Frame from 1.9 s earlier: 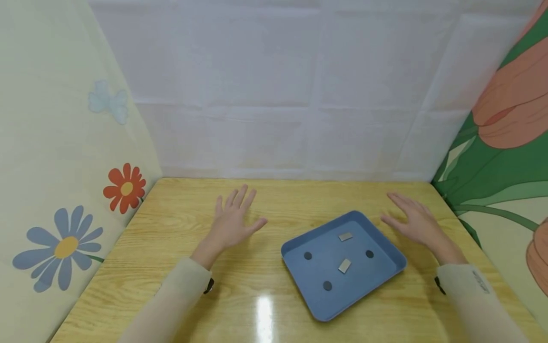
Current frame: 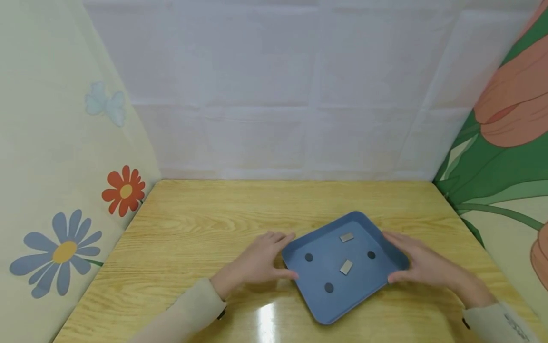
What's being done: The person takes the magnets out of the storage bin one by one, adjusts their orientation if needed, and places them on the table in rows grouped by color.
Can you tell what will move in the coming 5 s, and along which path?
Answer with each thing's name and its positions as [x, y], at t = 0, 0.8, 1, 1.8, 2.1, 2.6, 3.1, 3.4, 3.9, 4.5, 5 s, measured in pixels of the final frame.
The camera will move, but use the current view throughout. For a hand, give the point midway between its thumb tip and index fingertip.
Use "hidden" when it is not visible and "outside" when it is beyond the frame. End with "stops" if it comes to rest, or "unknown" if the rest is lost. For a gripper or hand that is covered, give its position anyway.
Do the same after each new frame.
blue plastic tray: [345, 265] [345, 265] [345, 265] [347, 257] [348, 252] [350, 245] [352, 238] [353, 233] [355, 229] stops
left hand: [288, 255] [289, 257] [289, 257] [293, 247] [294, 239] [296, 228] [298, 219] [299, 214] [300, 209] [312, 218] [320, 228]
right hand: [374, 255] [375, 256] [375, 255] [379, 251] [378, 249] [379, 245] [381, 242] [382, 238] unknown

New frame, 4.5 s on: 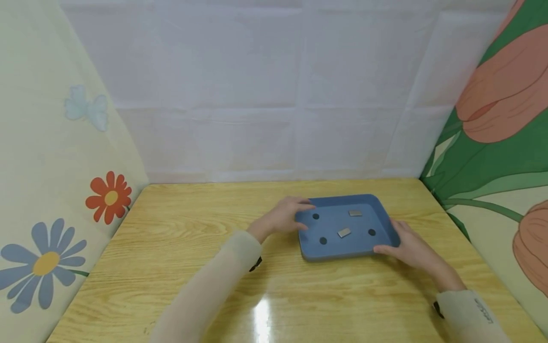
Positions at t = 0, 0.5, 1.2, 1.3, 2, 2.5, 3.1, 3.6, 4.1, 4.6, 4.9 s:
round black magnet: [323, 240] [323, 240] [323, 240] [323, 240] [324, 238] [317, 219] [291, 208] [280, 212] [277, 217] stops
left hand: [303, 218] [311, 228] [316, 243] [317, 243] [317, 239] [309, 223] [284, 211] [273, 214] [270, 219] stops

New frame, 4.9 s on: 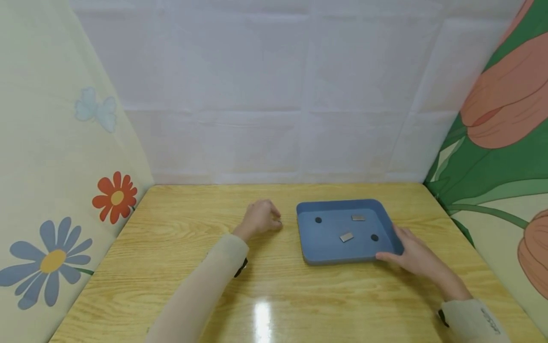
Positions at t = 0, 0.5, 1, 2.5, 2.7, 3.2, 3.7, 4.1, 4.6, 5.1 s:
left hand: [272, 222] [281, 214] [290, 211] [311, 221] [312, 223] [315, 230] [317, 227] [317, 222] [311, 219] [303, 217]

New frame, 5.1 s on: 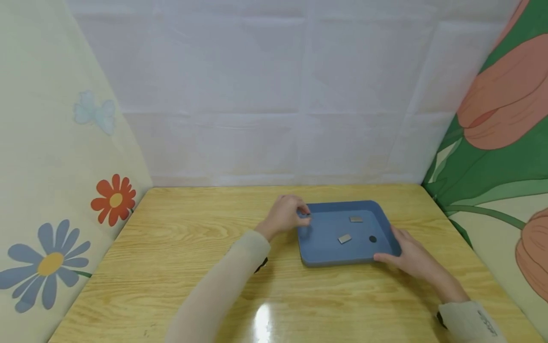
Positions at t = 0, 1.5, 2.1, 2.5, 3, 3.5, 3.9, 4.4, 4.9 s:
round black magnet: [309, 216] [257, 215] [253, 223] stops
left hand: [301, 218] [249, 217] [245, 227] [247, 227] [247, 228] [249, 226] [261, 220] [282, 214] [298, 215]

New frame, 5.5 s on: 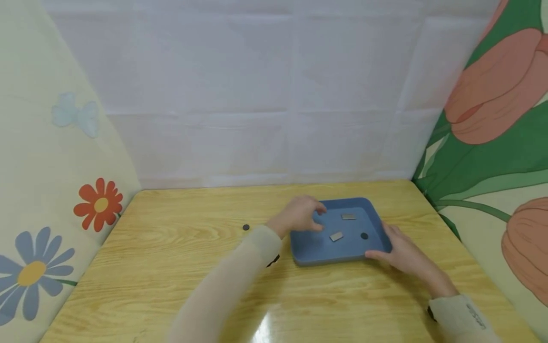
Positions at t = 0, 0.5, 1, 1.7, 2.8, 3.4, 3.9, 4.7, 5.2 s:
round black magnet: [364, 235] [364, 235] [364, 235] [364, 235] [364, 235] [365, 234] [367, 230] [354, 214] [338, 209]
left hand: [316, 220] [337, 226] [345, 230] [350, 227] [356, 232] [356, 236] [358, 231] [348, 218] [330, 211]

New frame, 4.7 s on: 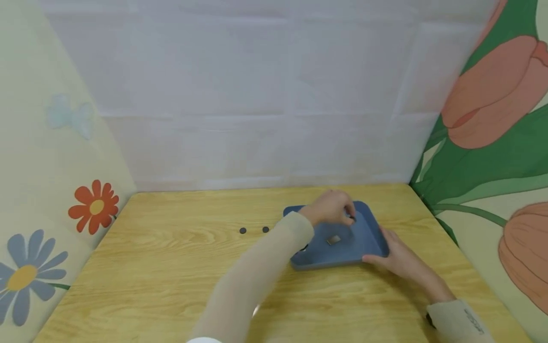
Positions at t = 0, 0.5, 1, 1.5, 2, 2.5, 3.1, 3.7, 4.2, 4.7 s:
round black magnet: [352, 217] [336, 212] [304, 208] [276, 208] [247, 207] [226, 215] [220, 224] [222, 230] stops
left hand: [345, 221] [328, 214] [297, 212] [268, 211] [239, 211] [218, 218] [212, 228] [212, 232] [212, 232] [224, 222]

